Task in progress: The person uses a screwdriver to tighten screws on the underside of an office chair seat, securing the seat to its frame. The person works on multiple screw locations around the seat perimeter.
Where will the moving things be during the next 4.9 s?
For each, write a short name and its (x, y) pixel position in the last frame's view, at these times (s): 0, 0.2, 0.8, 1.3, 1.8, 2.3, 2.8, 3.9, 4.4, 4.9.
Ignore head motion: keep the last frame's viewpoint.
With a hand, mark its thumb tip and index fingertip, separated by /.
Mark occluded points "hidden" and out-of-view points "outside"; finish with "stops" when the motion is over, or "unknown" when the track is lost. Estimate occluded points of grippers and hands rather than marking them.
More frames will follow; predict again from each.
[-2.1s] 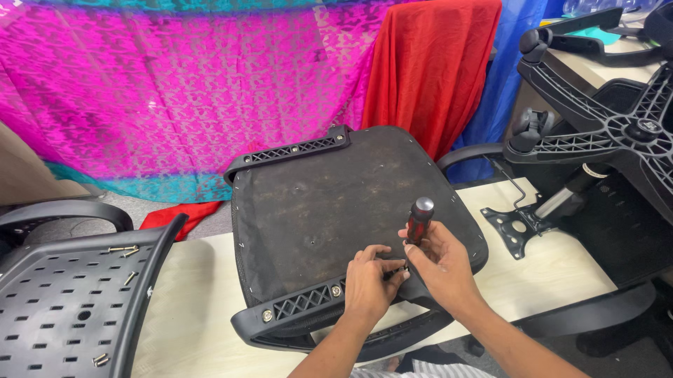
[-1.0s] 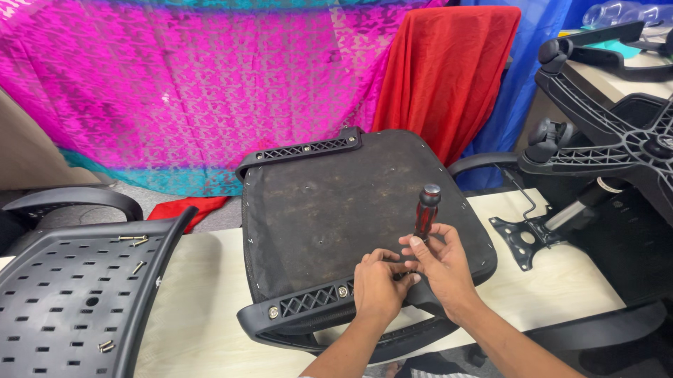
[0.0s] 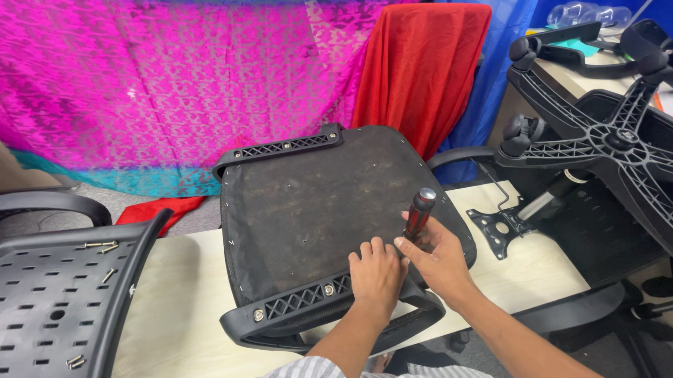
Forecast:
red and black screwdriver: (417, 216) (410, 211) (407, 216) (413, 215) (417, 209) (427, 211) (419, 215) (313, 245) (186, 298) (192, 304)
metal screw: (394, 270) (394, 270) (393, 270) (402, 268) (404, 269) (405, 269) (403, 265) hidden hidden outside
left hand: (406, 261)/(386, 260) (407, 262)/(386, 261) (407, 273)/(394, 259) (403, 275)/(398, 263) (410, 269)/(397, 273) (420, 269)/(393, 264) (406, 272)/(399, 262) (297, 281)/(286, 291) (173, 308)/(158, 319) (166, 302)/(153, 302)
right hand: (399, 244)/(404, 217) (402, 241)/(402, 219) (393, 242)/(398, 214) (403, 236)/(400, 219) (410, 235)/(407, 206) (419, 237)/(415, 212) (423, 242)/(414, 208) (312, 269)/(298, 250) (181, 319)/(178, 289) (192, 324)/(186, 296)

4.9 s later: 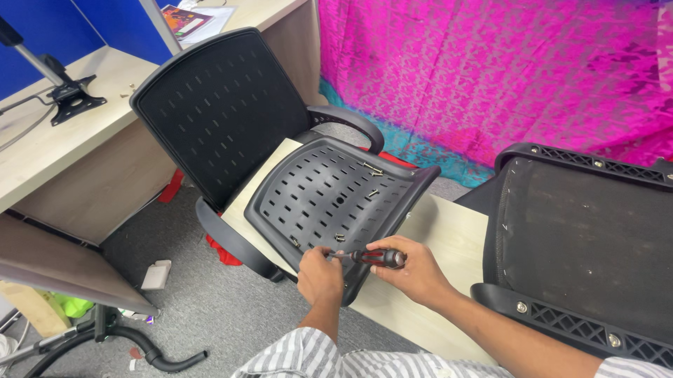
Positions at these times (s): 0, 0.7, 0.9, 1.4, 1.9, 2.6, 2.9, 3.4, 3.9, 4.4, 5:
red and black screwdriver: (374, 257) (394, 242) (419, 234) (492, 230) (528, 230) (534, 231) (534, 232) (516, 233) (508, 237) stops
metal screw: (614, 340) (614, 340) (614, 340) (614, 340) (614, 340) (614, 340) (614, 340) (485, 268) hidden hidden (473, 268)
left hand: (339, 254)/(327, 252) (350, 255)/(342, 249) (375, 256)/(369, 252) (455, 272)/(445, 262) (489, 281)/(472, 257) (491, 281)/(474, 256) (492, 281)/(474, 254) (487, 284)/(471, 254) (474, 273)/(470, 259) (477, 276)/(472, 262) (477, 282)/(471, 260)
right hand: (375, 273)/(369, 250) (389, 247)/(398, 228) (415, 233)/(420, 219) (482, 231)/(491, 223) (516, 235)/(524, 225) (527, 237)/(531, 225) (525, 237)/(532, 228) (502, 230)/(525, 243) (501, 220)/(521, 244) (496, 231)/(518, 247) (505, 231)/(519, 240)

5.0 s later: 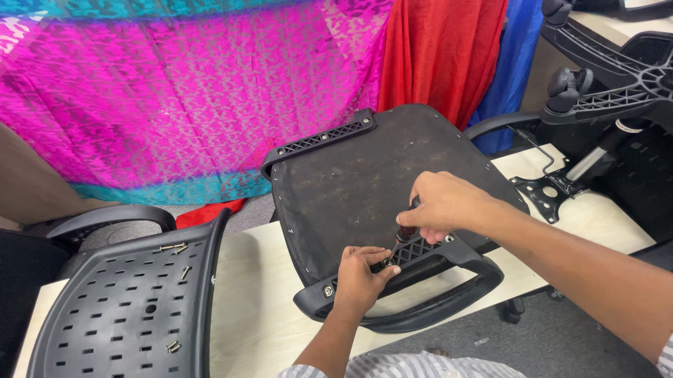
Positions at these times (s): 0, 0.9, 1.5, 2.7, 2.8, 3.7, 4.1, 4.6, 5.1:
red and black screwdriver: (408, 226) (408, 229) (391, 231) (397, 240) (396, 240) (385, 238) (384, 256) (382, 245) (388, 243)
left hand: (398, 272)/(390, 251) (396, 275)/(389, 253) (396, 266)/(392, 254) (398, 266)/(392, 253) (398, 266)/(391, 253) (397, 267)/(391, 257) (401, 281)/(389, 264) (395, 269)/(389, 249) (403, 250)/(391, 240)
right hand: (404, 219)/(419, 225) (402, 229)/(416, 216) (398, 243)/(395, 230) (402, 234)/(421, 232) (397, 236)/(408, 225) (401, 233)/(397, 226) (377, 257)/(389, 236) (393, 233)/(397, 230) (404, 239)/(397, 233)

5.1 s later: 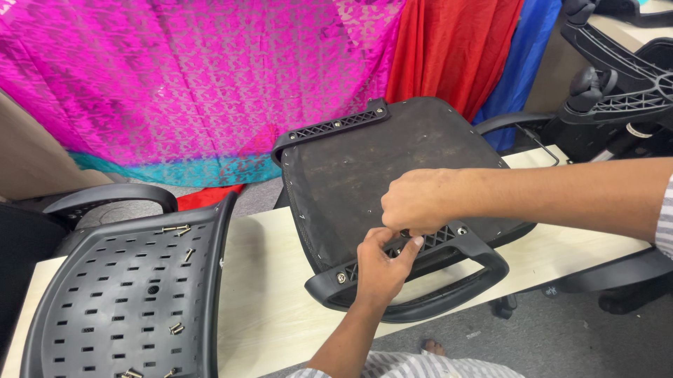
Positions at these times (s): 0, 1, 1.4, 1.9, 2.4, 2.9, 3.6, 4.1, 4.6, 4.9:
red and black screwdriver: (405, 232) (407, 232) (408, 232) (409, 234) (411, 236) (410, 228) (412, 234) (412, 236) (416, 236) (419, 236)
left hand: (419, 241)/(407, 230) (412, 241)/(408, 238) (415, 265)/(393, 236) (412, 279)/(391, 240) (411, 274)/(393, 241) (413, 246)/(412, 232) (419, 243)/(417, 229) (417, 245)/(415, 230) (418, 251)/(413, 243) (416, 252)/(411, 240)
right hand: (422, 229)/(415, 224) (397, 238)/(410, 219) (411, 227)/(424, 225) (420, 240)/(420, 232) (427, 243)/(424, 233) (432, 233)/(438, 228) (427, 245)/(432, 222) (425, 249)/(429, 227) (426, 242)/(421, 230) (425, 232)/(437, 221)

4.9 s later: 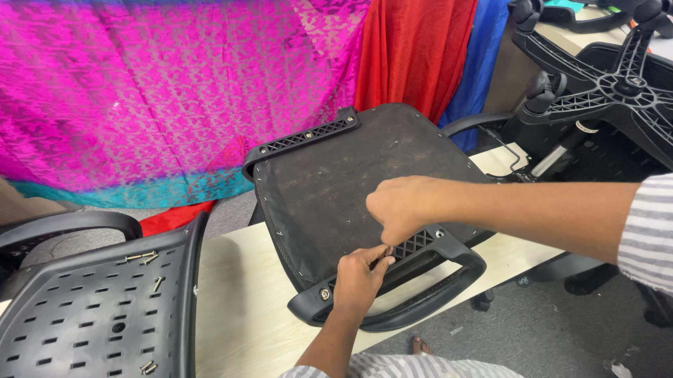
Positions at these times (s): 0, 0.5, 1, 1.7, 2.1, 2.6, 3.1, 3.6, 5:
left hand: (392, 260)/(386, 248) (403, 287)/(375, 256) (402, 286)/(373, 255) (387, 259)/(386, 255) (388, 262)/(387, 258) (389, 264)/(387, 257) (389, 262)/(387, 256) (392, 264)/(387, 257) (374, 273)/(372, 254)
right hand: (399, 241)/(409, 229) (408, 239)/(407, 236) (414, 242)/(410, 241) (404, 242)/(399, 238) (385, 234)/(409, 233) (398, 240)/(415, 239) (400, 246)/(403, 233) (402, 236)/(403, 228) (398, 241)/(398, 230)

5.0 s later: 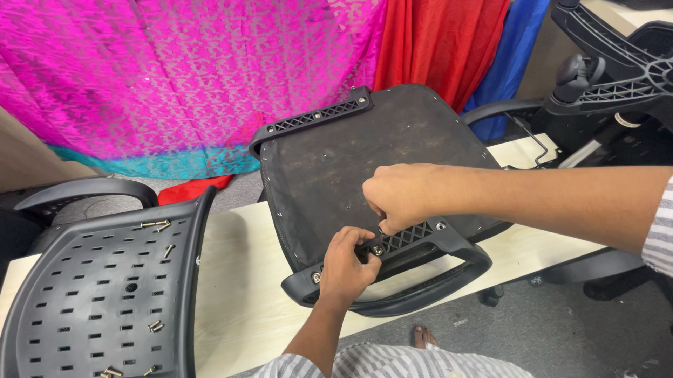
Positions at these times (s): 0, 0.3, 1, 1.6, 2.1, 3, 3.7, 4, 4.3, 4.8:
red and black screwdriver: (382, 226) (377, 224) (376, 236) hidden hidden hidden (383, 207) (382, 214) (386, 213) (381, 213)
left hand: (369, 257)/(369, 238) (372, 256)/(371, 236) (376, 251)/(376, 242) (373, 251)/(378, 242) (375, 252)/(375, 245) (381, 241)/(378, 242) (379, 247)/(377, 239) stops
right hand: (392, 227)/(393, 216) (390, 228)/(391, 220) (395, 219)/(391, 215) (371, 230)/(392, 224) (368, 234)/(370, 212) (366, 224)/(385, 212) (374, 219)/(378, 187) (380, 223)/(373, 196) (385, 223)/(375, 198) (371, 227)/(372, 193)

